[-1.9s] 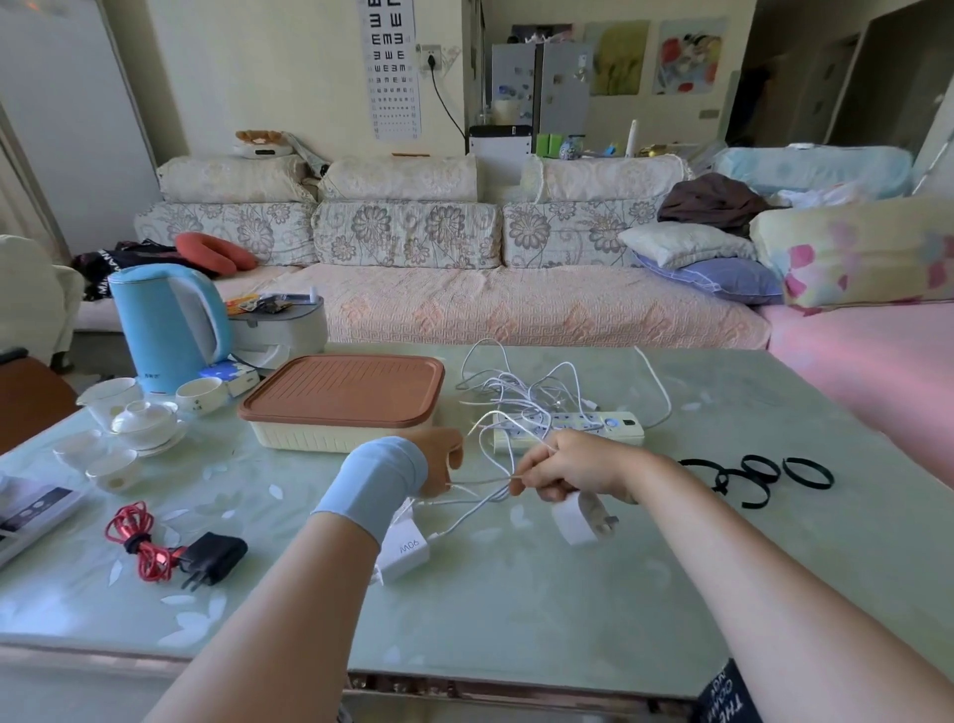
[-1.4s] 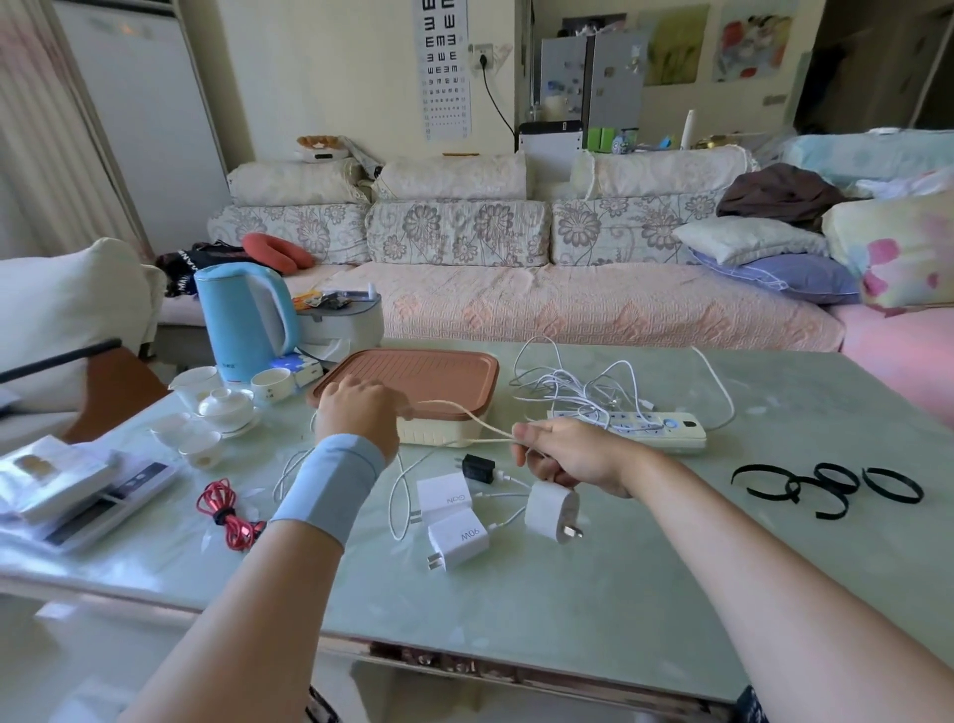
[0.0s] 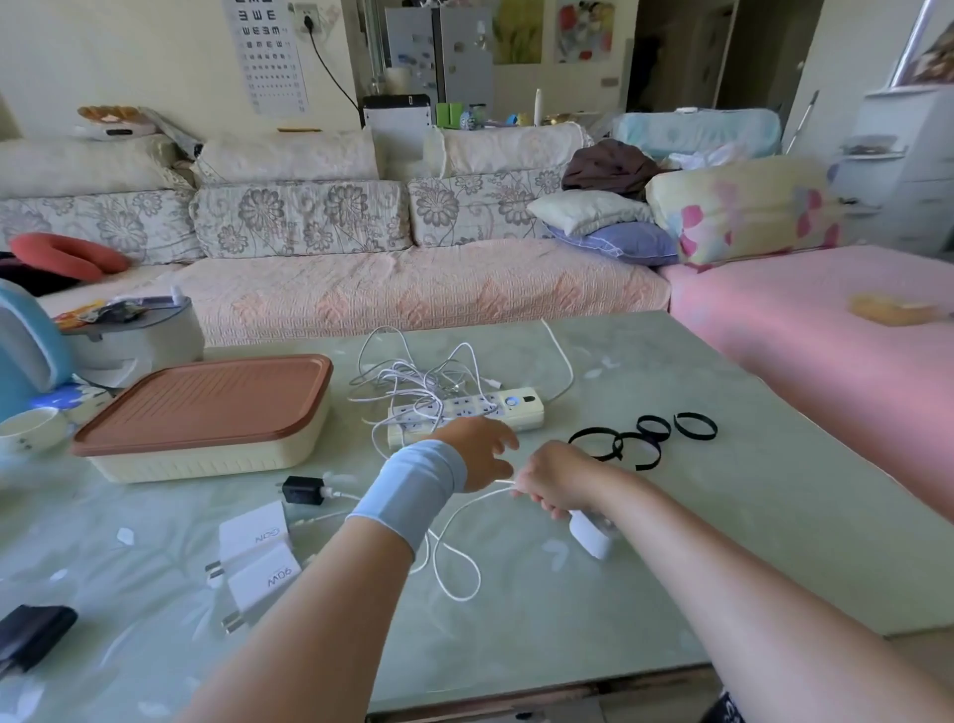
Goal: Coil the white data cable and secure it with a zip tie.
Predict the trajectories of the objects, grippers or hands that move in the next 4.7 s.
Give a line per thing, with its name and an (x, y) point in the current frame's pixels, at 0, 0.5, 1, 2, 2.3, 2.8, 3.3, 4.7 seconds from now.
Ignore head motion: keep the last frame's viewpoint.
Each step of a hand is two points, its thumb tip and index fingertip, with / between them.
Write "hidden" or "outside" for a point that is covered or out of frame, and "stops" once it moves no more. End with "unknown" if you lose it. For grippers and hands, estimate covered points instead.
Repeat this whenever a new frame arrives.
white charger with white data cable: (587, 528) (582, 530) (582, 530) (582, 530) (582, 530) (530, 514) (544, 507) (491, 521)
black cable tie: (653, 428) (645, 422) (629, 423) (495, 451) stops
left hand: (508, 466)/(515, 445) (575, 430)/(599, 430) (565, 434)/(587, 427) (471, 502)/(480, 478) (435, 503)/(454, 480) (417, 496)/(402, 485) (417, 577)/(369, 514) (337, 459)/(393, 443)
right hand: (524, 488)/(529, 502) (659, 418)/(622, 410) (649, 434)/(634, 432) (502, 447)/(507, 448) (514, 507)/(511, 474) (486, 441)/(478, 455) (503, 422)/(490, 430) (444, 423)/(431, 447)

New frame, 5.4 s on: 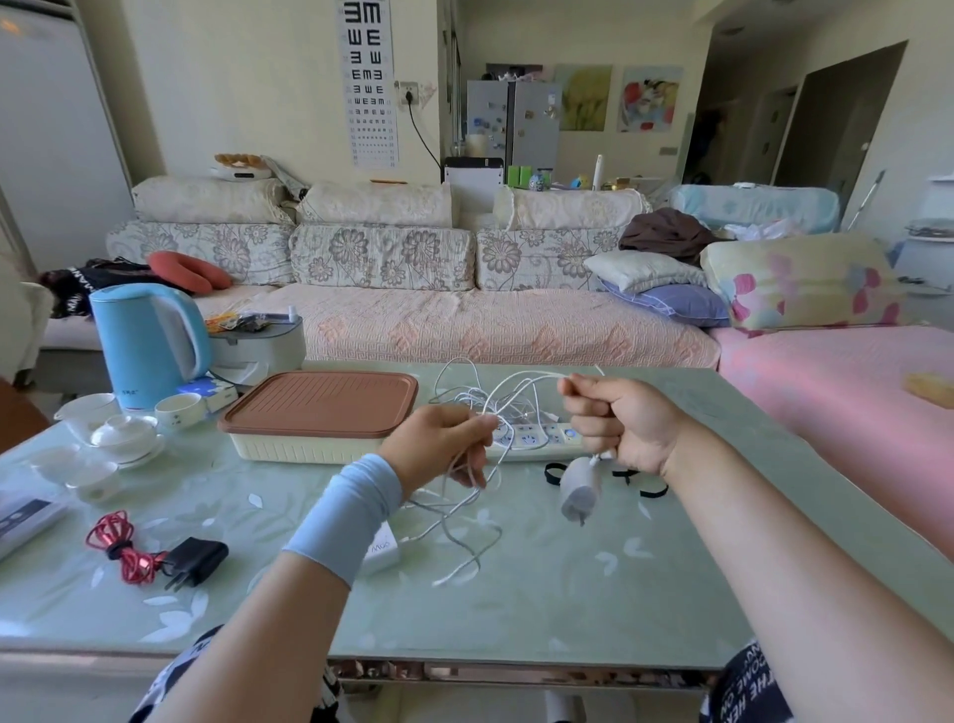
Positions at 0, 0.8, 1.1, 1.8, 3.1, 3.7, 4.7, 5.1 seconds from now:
white charger with white data cable: (577, 482) (593, 470) (597, 495) (516, 446) (482, 427) (551, 492) (514, 453) (499, 467)
left hand: (495, 420)/(487, 446) (478, 453)/(471, 463) (439, 385)/(435, 391) (473, 419)/(449, 398) (384, 394)/(381, 402) (420, 427)/(449, 380) (503, 466)/(494, 477) (482, 421)/(491, 428)
right hand: (567, 381)/(563, 391) (610, 375)/(593, 386) (567, 404)/(559, 423) (496, 415)/(499, 428) (499, 457)/(545, 479) (518, 472)/(501, 490) (556, 457)/(529, 461) (489, 431)/(503, 463)

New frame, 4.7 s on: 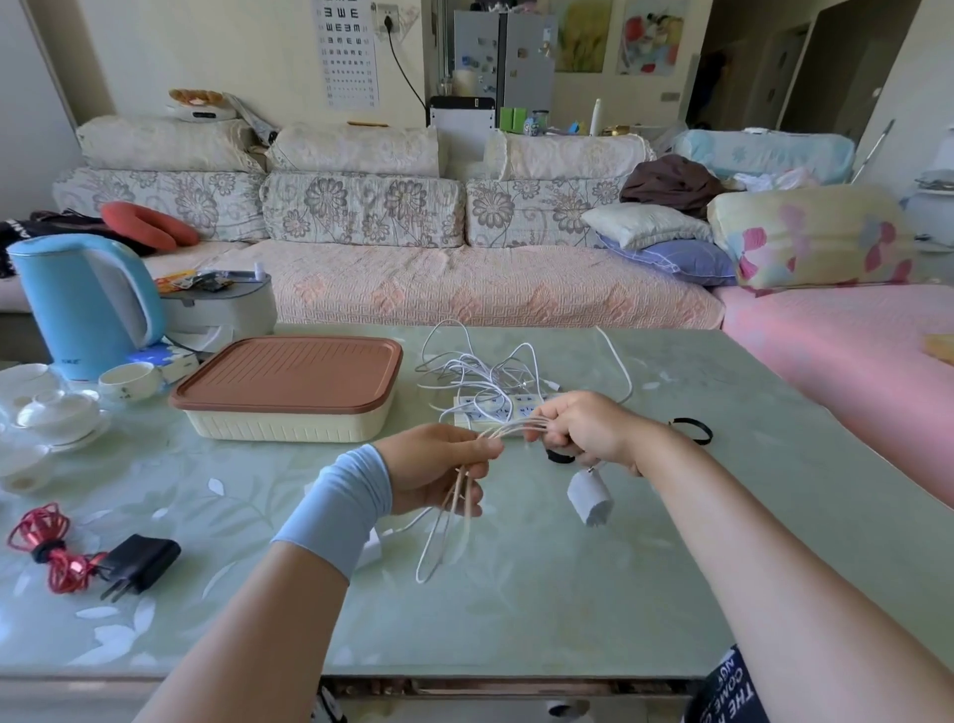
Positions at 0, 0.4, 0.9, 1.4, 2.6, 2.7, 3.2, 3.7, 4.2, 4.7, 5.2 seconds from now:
white charger with white data cable: (514, 432) (496, 449) (545, 463) (504, 446) (470, 430) (467, 430) (480, 448) (481, 437) (484, 438) (470, 434) (477, 426)
black cable tie: (559, 453) (559, 453) (559, 453) (559, 453) (559, 453) (559, 453) (553, 456) (528, 436) (523, 448) (500, 455) (511, 445)
left hand: (502, 450)/(491, 463) (476, 395)/(487, 404) (513, 390)/(527, 396) (480, 355)/(471, 381) (474, 395)/(484, 412) (470, 393)/(481, 411) (509, 409)/(506, 425) (514, 412)/(516, 431) (518, 413)/(503, 437) (509, 421)/(487, 449) (508, 427)/(488, 446)
right hand: (564, 436)/(532, 442) (485, 409)/(501, 444) (519, 459)/(518, 478) (489, 472)/(504, 483) (537, 427)/(528, 432) (577, 423)/(559, 419) (558, 463)/(555, 473) (532, 423)/(519, 416) (519, 432)/(507, 424) (503, 432)/(494, 431) (525, 415)/(515, 421)

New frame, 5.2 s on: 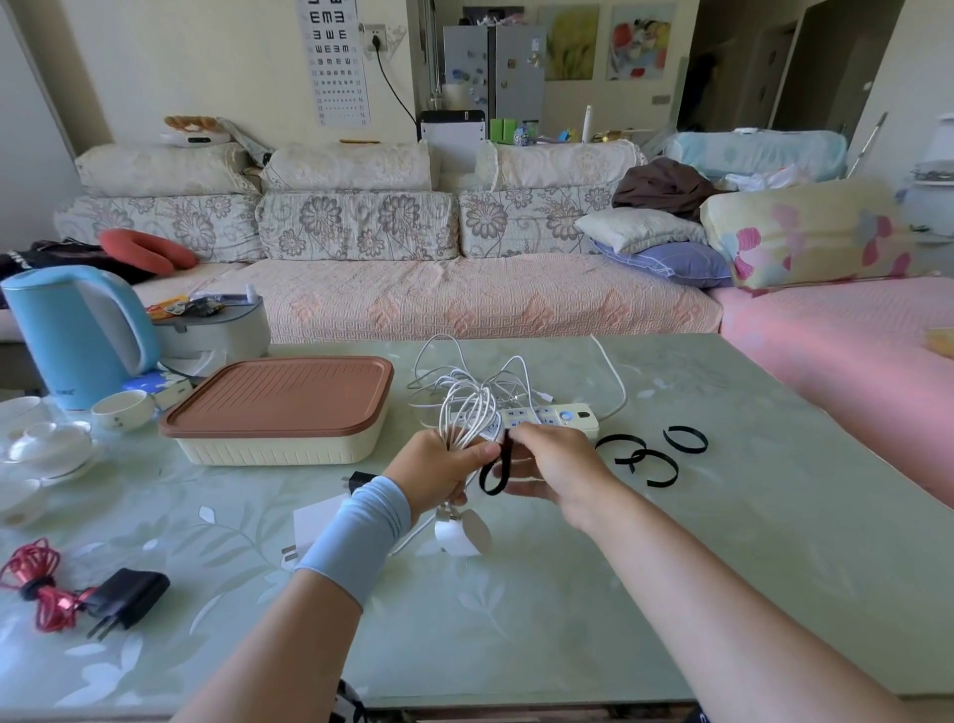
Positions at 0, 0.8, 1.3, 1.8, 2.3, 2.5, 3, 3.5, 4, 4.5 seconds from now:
white charger with white data cable: (462, 447) (457, 439) (448, 443) (492, 421) (493, 421) (485, 421) (494, 472) (492, 496) (474, 478) (460, 455)
black cable tie: (496, 465) (492, 431) (492, 440) (461, 435) (515, 472) (518, 473) (479, 468) (484, 475) (474, 460) (445, 447)
left hand: (494, 446)/(474, 468) (487, 416)/(483, 445) (466, 414)/(463, 448) (487, 452)/(508, 462) (479, 416)/(494, 456) (468, 420)/(499, 445) (490, 438)/(487, 474) (497, 459)/(488, 486) (468, 447)/(477, 465) (432, 426)/(445, 447)
right hand: (511, 433)/(501, 440) (490, 438)/(485, 417) (487, 440)/(495, 458) (467, 444)/(473, 444) (475, 437)/(493, 452) (479, 449)/(490, 458) (509, 460)/(504, 468) (488, 459)/(487, 434) (482, 456)/(471, 436) (466, 463)/(454, 463)

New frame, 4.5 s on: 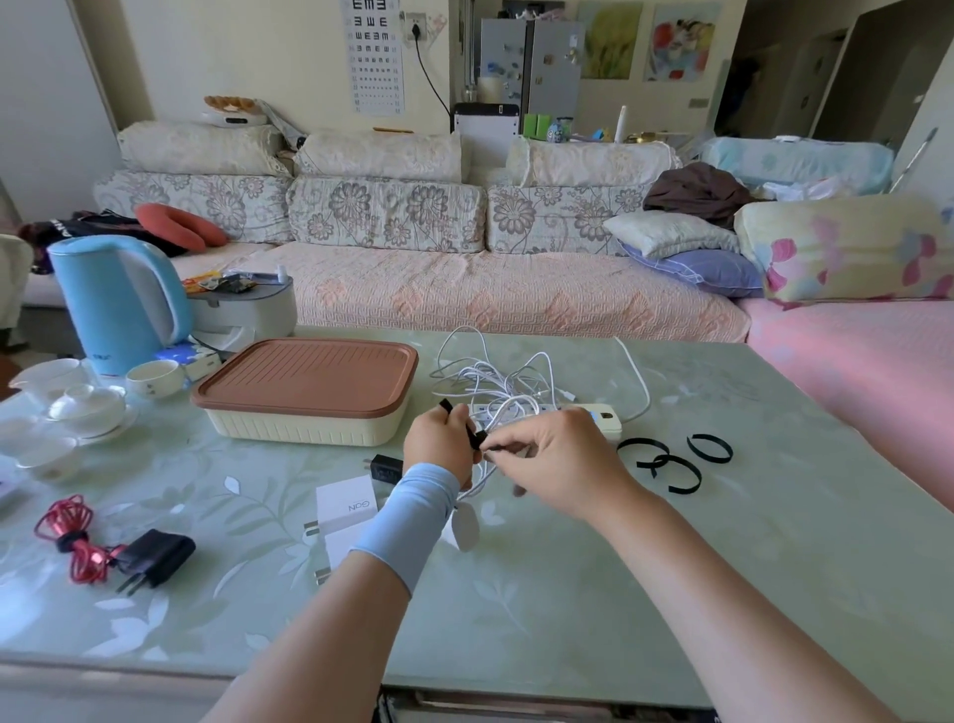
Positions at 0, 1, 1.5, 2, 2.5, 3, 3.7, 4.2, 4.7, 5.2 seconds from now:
white charger with white data cable: (484, 444) (535, 471) (525, 443) (496, 483) (475, 488) (490, 486) (472, 485) (486, 483) (483, 474) (482, 490)
black cable tie: (473, 435) (510, 451) (519, 450) (514, 441) (493, 441) (517, 466) (504, 441) (519, 427) (514, 436) (505, 445)
left hand: (458, 414)/(470, 435) (516, 405)/(506, 434) (516, 404)/(513, 434) (514, 431)/(521, 445) (504, 442)/(509, 452) (515, 445)/(515, 440) (491, 441)/(503, 441) (506, 437)/(513, 432) (502, 446)/(500, 432) (505, 457)/(495, 437)
right hand: (493, 452)/(481, 451) (541, 436)/(513, 457) (518, 444)/(522, 452) (527, 455)/(521, 443) (505, 466)/(501, 452) (521, 453)/(526, 420) (506, 454)/(503, 445) (513, 437)/(532, 409) (505, 449)/(498, 426) (494, 446)/(488, 440)

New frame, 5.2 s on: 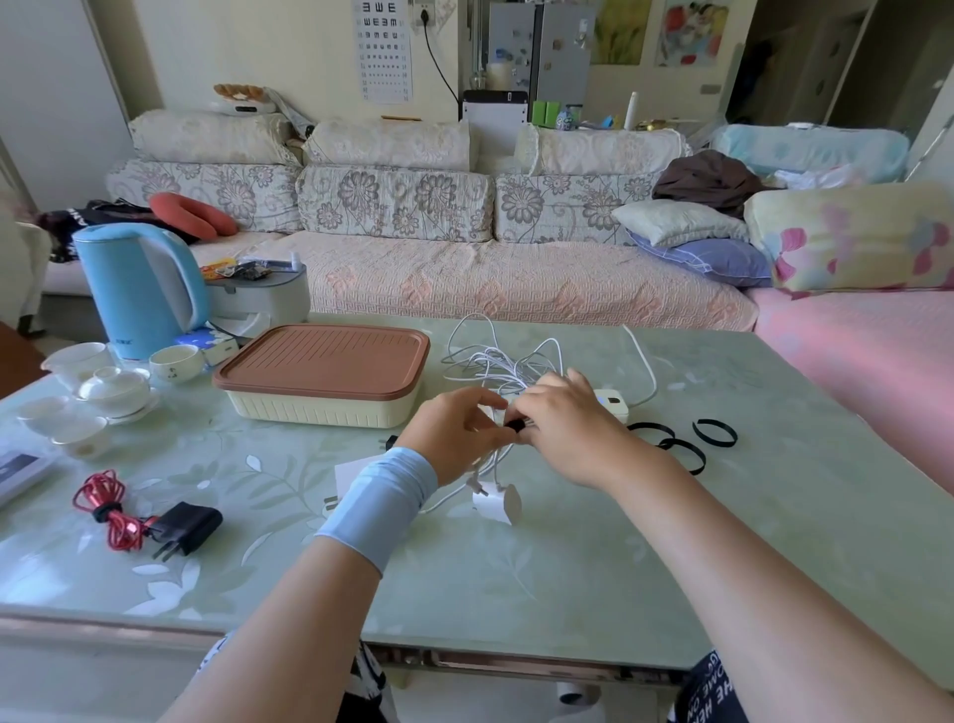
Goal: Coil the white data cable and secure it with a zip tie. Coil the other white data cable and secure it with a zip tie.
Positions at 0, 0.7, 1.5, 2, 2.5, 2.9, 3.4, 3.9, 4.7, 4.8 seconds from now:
white charger with white data cable: (495, 465) (358, 399) (202, 480) (203, 478) (206, 459) (215, 452) stops
black cable tie: (516, 425) (359, 379) hidden hidden (177, 452) stops
black charger with red cable: (149, 523) (149, 523) (149, 523) (155, 524) (204, 511) (224, 491) (202, 493) stops
small black charger with white cable: (397, 447) (397, 447) (397, 447) (397, 447) (397, 447) (397, 447) (397, 447) (442, 448) (427, 401) (429, 405)
left hand: (517, 436)/(507, 417) (362, 393)/(373, 388) (178, 470)/(131, 441) (164, 563)/(189, 484) (207, 524)/(214, 504) (214, 486)/(238, 457) (389, 440)/(416, 431) (431, 443)/(440, 449) (441, 399)/(442, 405) (440, 406)/(439, 413)
right hand: (505, 425)/(500, 419) (374, 468)/(384, 439) (216, 492)/(244, 453) (246, 478)/(255, 451) (258, 472)/(250, 448) (304, 446)/(279, 431) (466, 431)/(436, 437) (524, 442)/(499, 450) (484, 436)/(475, 434) (483, 439)/(475, 441)

